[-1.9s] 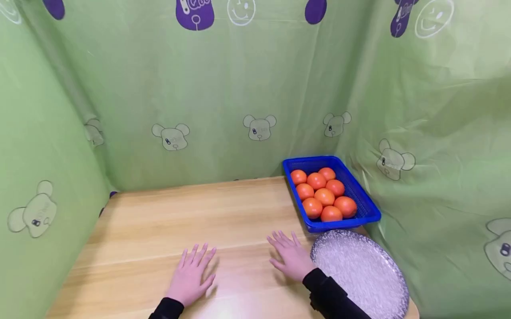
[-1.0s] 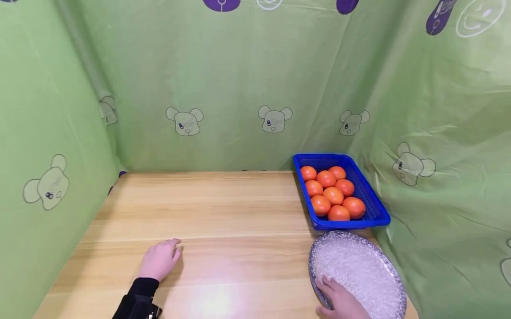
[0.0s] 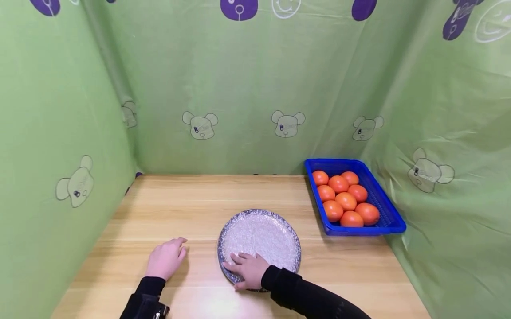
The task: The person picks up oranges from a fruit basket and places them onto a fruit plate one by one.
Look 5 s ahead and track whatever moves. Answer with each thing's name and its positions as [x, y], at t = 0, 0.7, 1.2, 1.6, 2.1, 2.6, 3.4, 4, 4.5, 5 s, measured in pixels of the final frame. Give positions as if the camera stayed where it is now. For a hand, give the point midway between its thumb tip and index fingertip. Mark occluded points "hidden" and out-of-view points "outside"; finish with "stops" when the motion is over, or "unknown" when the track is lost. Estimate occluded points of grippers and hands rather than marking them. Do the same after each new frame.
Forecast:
blue plastic basket: [353, 196] [353, 196] [353, 196] [352, 195] [353, 214] [354, 219] stops
orange: [333, 210] [333, 210] [333, 210] [333, 210] [333, 210] [333, 210] [332, 213] [332, 215] [272, 183] [262, 210]
left hand: [188, 243] [195, 241] [197, 241] [200, 242] [200, 245] [201, 245] [197, 247] [195, 247] [194, 248] [179, 251]
right hand: [231, 277] [241, 267] [309, 226] [332, 225] [331, 253] [333, 234] [343, 207] [329, 220] [268, 185] [262, 211]

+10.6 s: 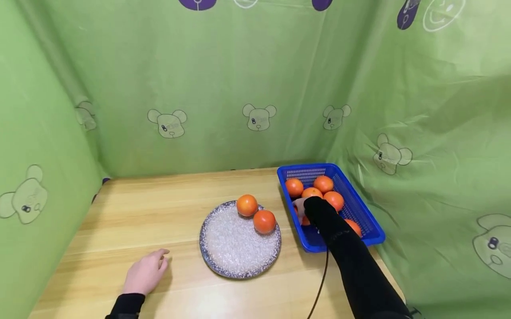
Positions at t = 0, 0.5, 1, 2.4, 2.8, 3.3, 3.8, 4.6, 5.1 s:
orange: [303, 214] [294, 185] [270, 215] [266, 240] [244, 255] stops
orange: [322, 214] [322, 214] [322, 214] [322, 214] [322, 214] [322, 214] [318, 219] [297, 193] [260, 209]
left hand: [171, 255] [178, 249] [182, 252] [181, 255] [179, 255] [183, 253] [179, 254] [183, 251] [185, 253]
right hand: [306, 206] [291, 185] [265, 214] [260, 239] [278, 226] [311, 194] [312, 222] [294, 199] [256, 211]

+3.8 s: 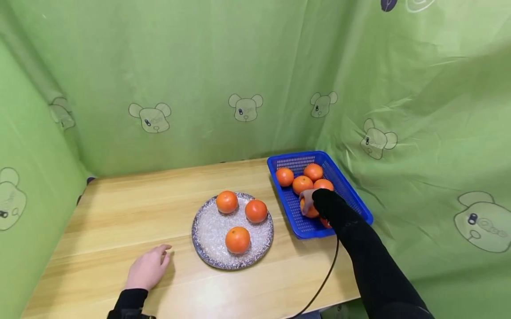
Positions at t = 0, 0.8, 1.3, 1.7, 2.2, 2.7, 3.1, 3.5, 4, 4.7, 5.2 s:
orange: [310, 206] [288, 183] [252, 201] [255, 220] [254, 227] stops
orange: [329, 219] [329, 219] [329, 219] [329, 219] [329, 219] [329, 219] [329, 219] [329, 219] [329, 219] [329, 217] [302, 175]
right hand: [304, 210] [286, 189] [248, 203] [248, 222] [248, 231] [248, 231] [252, 233] [265, 219] [311, 204] [322, 216] [299, 180]

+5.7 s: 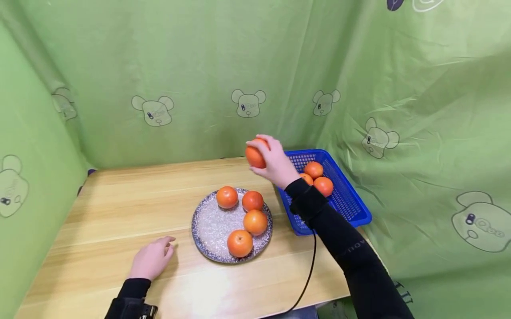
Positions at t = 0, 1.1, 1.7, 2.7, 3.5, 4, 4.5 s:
orange: [258, 153] [205, 206] [207, 206] [206, 197] stops
left hand: [176, 242] [167, 247] [167, 247] [176, 244] stops
right hand: [251, 157] [206, 212] [207, 212] [249, 168] [293, 177] unknown

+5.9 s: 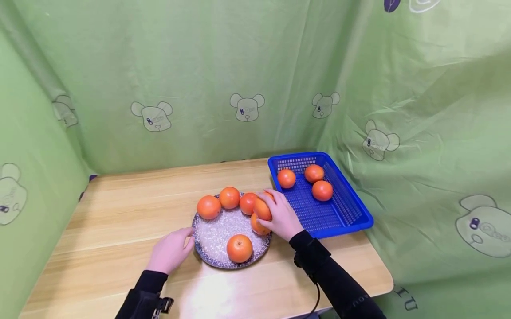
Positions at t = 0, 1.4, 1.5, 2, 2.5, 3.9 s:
orange: [264, 207] [218, 228] [218, 229] [214, 236] [208, 219] [234, 215]
left hand: [199, 233] [228, 224] [227, 225] [224, 231] [219, 216] [241, 214]
right hand: [259, 207] [276, 200] [285, 197] [302, 211] stops

